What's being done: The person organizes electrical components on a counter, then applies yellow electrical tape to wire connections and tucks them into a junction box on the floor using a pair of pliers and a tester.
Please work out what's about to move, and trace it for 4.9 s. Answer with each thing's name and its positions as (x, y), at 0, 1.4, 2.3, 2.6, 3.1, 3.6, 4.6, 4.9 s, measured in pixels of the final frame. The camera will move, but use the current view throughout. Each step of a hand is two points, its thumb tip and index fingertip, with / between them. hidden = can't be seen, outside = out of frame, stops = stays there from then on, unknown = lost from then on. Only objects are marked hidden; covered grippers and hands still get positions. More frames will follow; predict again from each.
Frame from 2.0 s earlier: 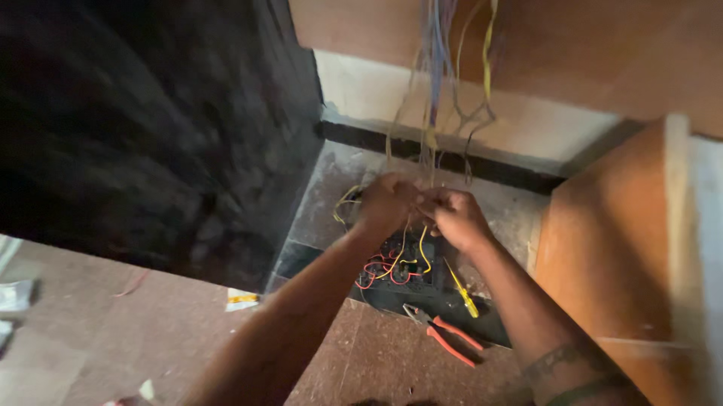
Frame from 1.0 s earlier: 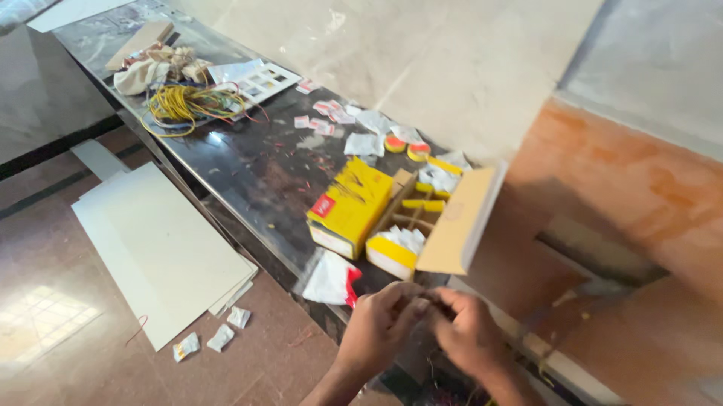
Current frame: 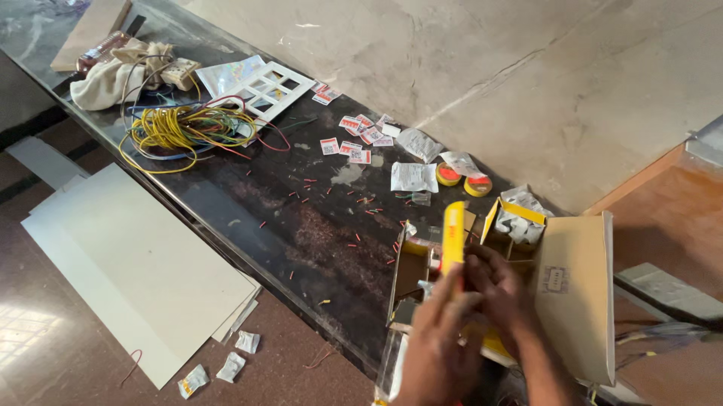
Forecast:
yellow GM cardboard box: (435, 276) (433, 243) (396, 243) (385, 229) (389, 221) (391, 220) (389, 225) (387, 231)
white and red plastic bag: outside outside (443, 276) (435, 269) stops
small white plastic packet: (461, 164) (461, 164) (461, 164) (461, 164) (461, 164) (435, 167) (419, 163) (419, 163)
left hand: (477, 323)/(475, 293) (449, 292)/(394, 253) (401, 292)/(356, 236) (431, 221)/(404, 187) (435, 222)/(407, 179) (440, 223)/(411, 177) (433, 232)/(409, 194) (430, 237)/(408, 199)
right hand: (473, 260)/(467, 250) outside/(534, 402) (455, 272)/(470, 249) (439, 214)/(434, 193) (405, 195)/(402, 187) (436, 188)/(440, 161) outside outside

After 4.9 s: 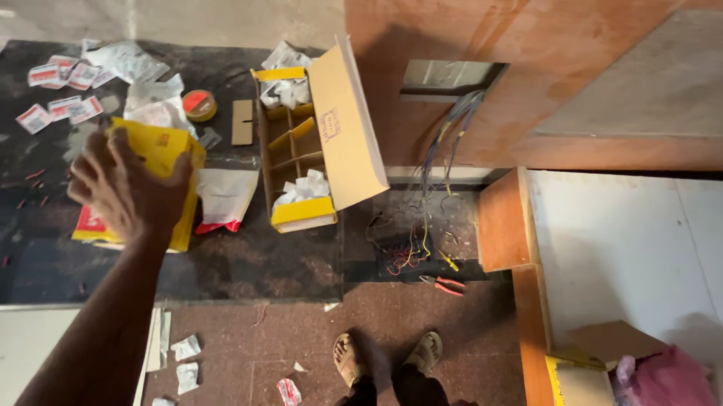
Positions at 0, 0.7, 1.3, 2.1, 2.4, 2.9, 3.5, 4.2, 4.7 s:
yellow GM cardboard box: (141, 184) (135, 174) (135, 174) (135, 174) (135, 174) (123, 177) (140, 191) stops
left hand: (182, 162)/(118, 138) (185, 340)/(181, 331) (136, 324)/(144, 320) outside (8, 112)/(13, 97) (81, 108)/(57, 80) (287, 214)/(288, 185) (343, 327)/(371, 327) (353, 370)/(358, 352)
right hand: (417, 351)/(419, 344) (159, 297)/(160, 282) (26, 159)/(37, 144) outside outside (142, 136)/(176, 123) (296, 192)/(318, 170) (373, 373)/(390, 352) outside

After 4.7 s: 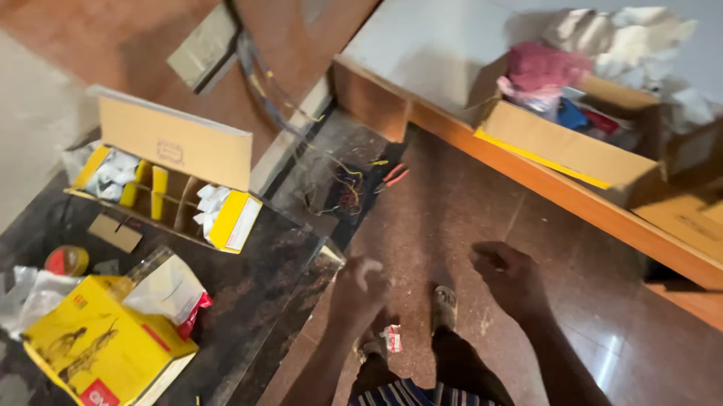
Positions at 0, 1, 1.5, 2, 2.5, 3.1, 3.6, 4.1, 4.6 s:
yellow GM cardboard box: (104, 344) (104, 344) (104, 344) (104, 344) (70, 331) outside outside outside outside
white and red plastic bag: (169, 291) (169, 291) (169, 291) (169, 291) (169, 291) (169, 291) (156, 300) (140, 310) (123, 322)
left hand: (387, 280)/(379, 267) (456, 203)/(441, 182) (329, 260)/(314, 257) (216, 374)/(214, 373) (203, 396)/(193, 399) (86, 382)/(53, 394) (29, 402)/outside (111, 357)/(91, 356) outside
right hand: (473, 257)/(476, 244) (474, 171)/(468, 163) (353, 172)/(349, 157) (188, 292)/(172, 266) (162, 296)/(139, 283) (121, 367)/(88, 355) (110, 356)/(93, 327) (164, 297)/(142, 286) (107, 310)/(107, 298)

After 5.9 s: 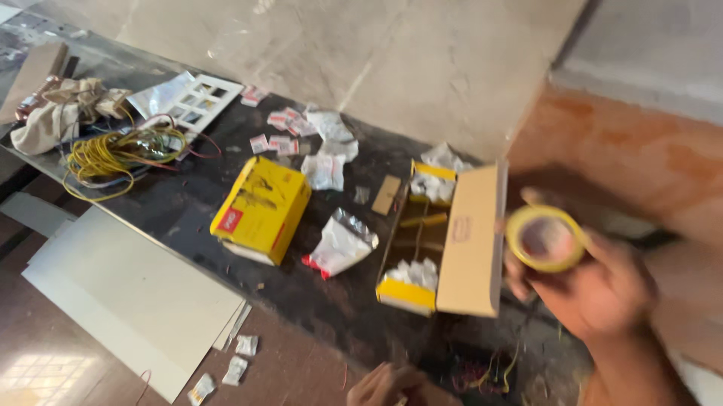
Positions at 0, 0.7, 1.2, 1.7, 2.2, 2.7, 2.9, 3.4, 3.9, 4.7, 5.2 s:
yellow electrical tape roll: (544, 238) outside outside (507, 393) outside outside outside outside outside outside outside
left hand: (411, 378)/(410, 380) outside outside (508, 394)/(502, 394) (518, 401)/(514, 395) outside outside outside outside outside outside
right hand: (599, 235)/(532, 200) outside outside (506, 401)/(510, 392) outside outside outside outside outside outside outside

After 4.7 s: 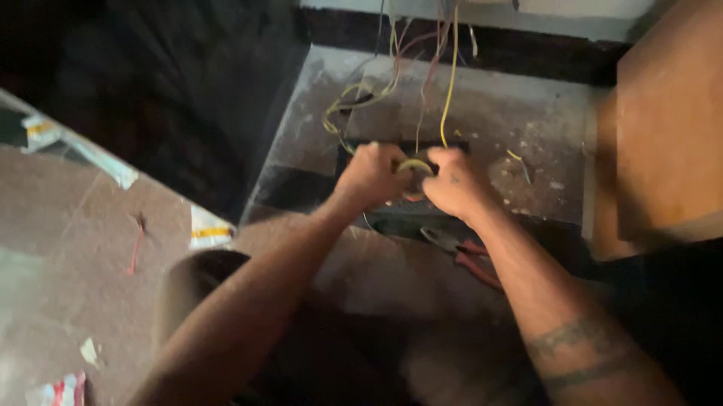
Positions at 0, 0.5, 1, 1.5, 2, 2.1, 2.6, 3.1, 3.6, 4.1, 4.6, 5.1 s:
yellow electrical tape roll: (413, 176) (414, 173) (408, 169) (407, 172) (380, 164) (382, 160) (351, 147) (390, 170) (402, 161) (407, 161) stops
red tape wrapper: hidden hidden hidden hidden (392, 172) (391, 170) (449, 136) (515, 97) stops
left hand: (412, 171)/(406, 171) (409, 166)/(400, 175) (400, 167)/(398, 166) (401, 166)/(405, 157) (381, 148)/(399, 153) (376, 140)/(394, 140) (378, 150)/(358, 140) (388, 149)/(389, 150) (388, 157)/(392, 159) (397, 167)/(392, 158) (398, 159)/(386, 163) (399, 173)/(384, 174)
right hand: (427, 182)/(424, 174) (418, 172)/(418, 167) (410, 171)/(414, 158) (400, 179)/(404, 174) (390, 155)/(390, 162) (391, 155)/(394, 164) (421, 148)/(423, 149) (408, 174)/(420, 126) (396, 180)/(401, 137) (405, 181)/(403, 135) (402, 184)/(400, 143) (402, 183)/(398, 141)

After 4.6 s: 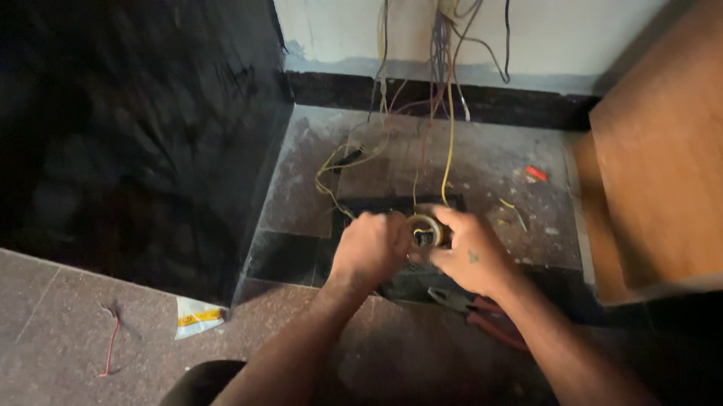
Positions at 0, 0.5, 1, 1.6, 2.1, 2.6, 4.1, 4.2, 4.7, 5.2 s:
yellow electrical tape roll: (423, 233) (422, 234) (424, 231) (416, 232) (416, 215) (410, 217) (405, 243) (407, 242) (409, 212) (410, 219)
left hand: (412, 228)/(399, 230) (411, 239)/(396, 240) (412, 225)/(409, 223) (407, 222)/(398, 225) (405, 212)/(407, 204) (404, 212)/(402, 203) (409, 209)/(410, 220) (408, 206)/(411, 218) (410, 216)/(408, 206) (410, 219)/(410, 207)
right hand: (418, 255)/(414, 213) (418, 254)/(412, 211) (415, 255)/(418, 221) (404, 253)/(406, 217) (410, 233)/(412, 192) (427, 210)/(425, 198) (417, 234)/(417, 227) (417, 232)/(420, 231) (427, 205)/(425, 193) (428, 207)/(426, 197)

